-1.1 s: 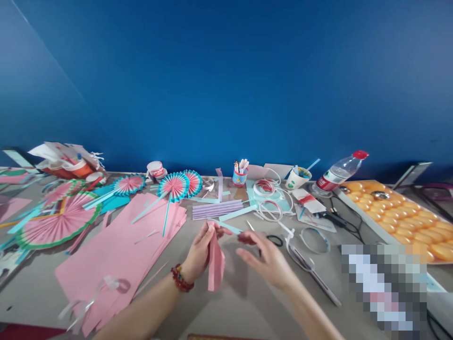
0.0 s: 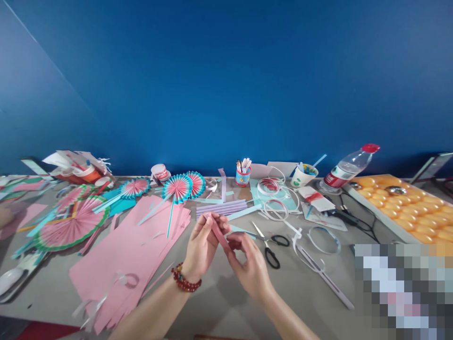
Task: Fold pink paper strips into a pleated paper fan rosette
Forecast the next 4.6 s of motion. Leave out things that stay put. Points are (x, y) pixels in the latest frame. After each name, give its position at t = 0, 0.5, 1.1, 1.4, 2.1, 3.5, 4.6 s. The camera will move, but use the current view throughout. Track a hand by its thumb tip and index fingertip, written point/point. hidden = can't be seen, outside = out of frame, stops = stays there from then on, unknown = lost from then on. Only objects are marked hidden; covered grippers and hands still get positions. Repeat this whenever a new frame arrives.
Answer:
pleated pink paper fan: (223, 241) (222, 244) (215, 266) (219, 281) (225, 284) (241, 260) (239, 255)
left hand: (212, 218)/(217, 218) (213, 235)/(220, 238) (200, 283)/(217, 291) (217, 238)/(227, 252) (237, 243)/(235, 249) (238, 251)/(241, 249) (237, 245)/(245, 243)
right hand: (231, 248)/(226, 241) (230, 251)/(234, 232) (238, 254)/(233, 257) (241, 255)/(235, 262) (241, 256)/(234, 259) (240, 262)/(235, 262) (237, 254)/(234, 262)

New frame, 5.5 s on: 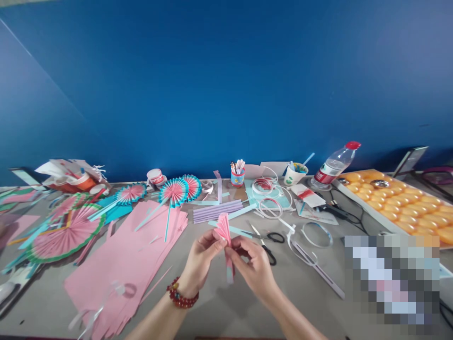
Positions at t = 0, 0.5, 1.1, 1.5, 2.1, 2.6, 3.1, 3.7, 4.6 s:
pleated pink paper fan: (227, 243) (226, 240) (225, 239) (226, 239) (222, 236) (219, 234) (220, 233) (228, 234) (233, 238)
right hand: (228, 248)/(230, 258) (231, 248)/(232, 259) (233, 248)/(235, 256) (232, 247)/(234, 258) (232, 250)/(230, 246) (232, 249)/(229, 250) (234, 247)/(232, 248) (229, 247)/(229, 251) (235, 235)/(237, 235)

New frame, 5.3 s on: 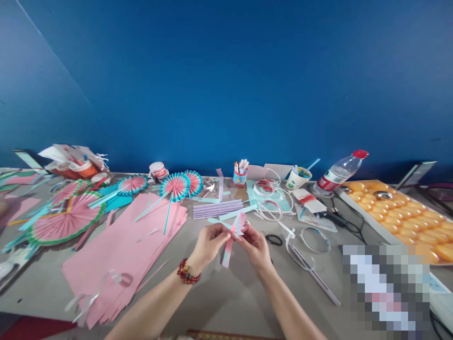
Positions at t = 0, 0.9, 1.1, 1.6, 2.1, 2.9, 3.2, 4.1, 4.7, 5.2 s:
pleated pink paper fan: (234, 235) (236, 243) (235, 244) (237, 245) (238, 246) (234, 247) (232, 249) (239, 246) (235, 245) (232, 244)
left hand: (231, 232)/(231, 239) (231, 236)/(231, 245) (231, 238)/(231, 245) (229, 238)/(230, 248) (229, 238)/(229, 250) (233, 235)/(232, 250) (231, 236)/(228, 249) (233, 236)/(232, 252) (230, 236)/(229, 249) (233, 235)/(231, 247)
right hand: (236, 235)/(236, 235) (238, 239)/(238, 243) (237, 239)/(238, 242) (240, 239)/(239, 243) (242, 240)/(241, 244) (241, 241)/(237, 243) (240, 242)/(234, 245) (240, 240)/(239, 240) stops

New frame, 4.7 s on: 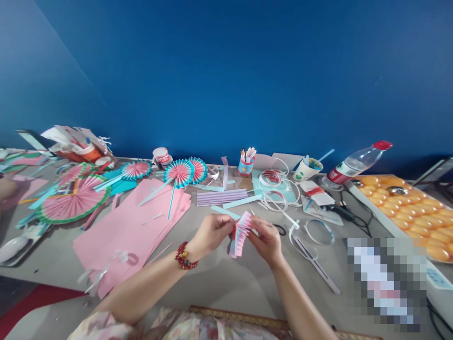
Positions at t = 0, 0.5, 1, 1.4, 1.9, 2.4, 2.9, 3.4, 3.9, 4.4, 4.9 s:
pleated pink paper fan: (239, 233) (237, 232) (237, 235) (235, 234) (233, 234) (231, 235) (231, 239) stops
left hand: (235, 224)/(233, 236) (237, 223)/(235, 234) (243, 224)/(239, 234) (239, 226)/(236, 233) (235, 227)/(233, 233) (229, 220)/(228, 230) (236, 227)/(232, 232) (236, 231)/(230, 236) (230, 233)/(228, 236) (231, 232)/(230, 237) (228, 231)/(231, 238)
right hand: (245, 227)/(241, 227) (246, 227)/(240, 227) (246, 229)/(238, 229) (244, 229)/(237, 231) (243, 230)/(236, 231) (243, 233)/(234, 232) (242, 233)/(234, 232) (239, 235)/(234, 228) (234, 234)/(236, 234) (235, 233)/(237, 237) (235, 233)/(237, 233)

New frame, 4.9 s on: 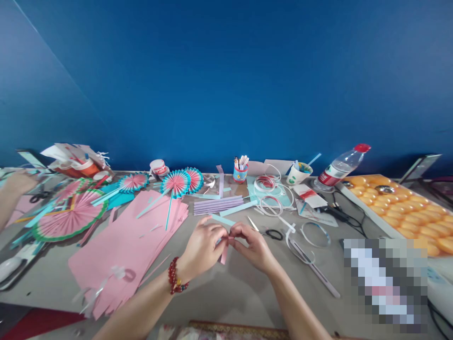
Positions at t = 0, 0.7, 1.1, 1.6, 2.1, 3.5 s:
pleated pink paper fan: (225, 248) (227, 244) (236, 250) (232, 243) (232, 241) (230, 250)
left hand: (224, 238)/(227, 245) (234, 253)/(231, 217) (221, 231)/(235, 225) (238, 253)/(239, 235) (226, 241)/(231, 248) (238, 241)/(240, 247)
right hand: (231, 240)/(232, 240) (240, 242)/(238, 241) (250, 242)/(251, 240) (241, 245)/(240, 245) (236, 244)/(235, 242) (312, 216)/(307, 215)

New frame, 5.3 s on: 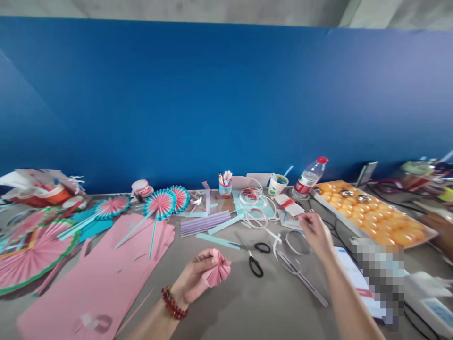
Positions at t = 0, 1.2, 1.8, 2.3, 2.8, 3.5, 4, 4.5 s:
pleated pink paper fan: (217, 268) (221, 255) (225, 260) (226, 264) (226, 263) (227, 264) (228, 265) (228, 270)
left hand: (217, 258)/(218, 261) (219, 255)/(220, 258) (220, 261)/(227, 254) (223, 257)/(230, 259) (222, 255)/(227, 251) (221, 257)/(225, 250) (223, 257)/(226, 252) (223, 262)/(229, 253)

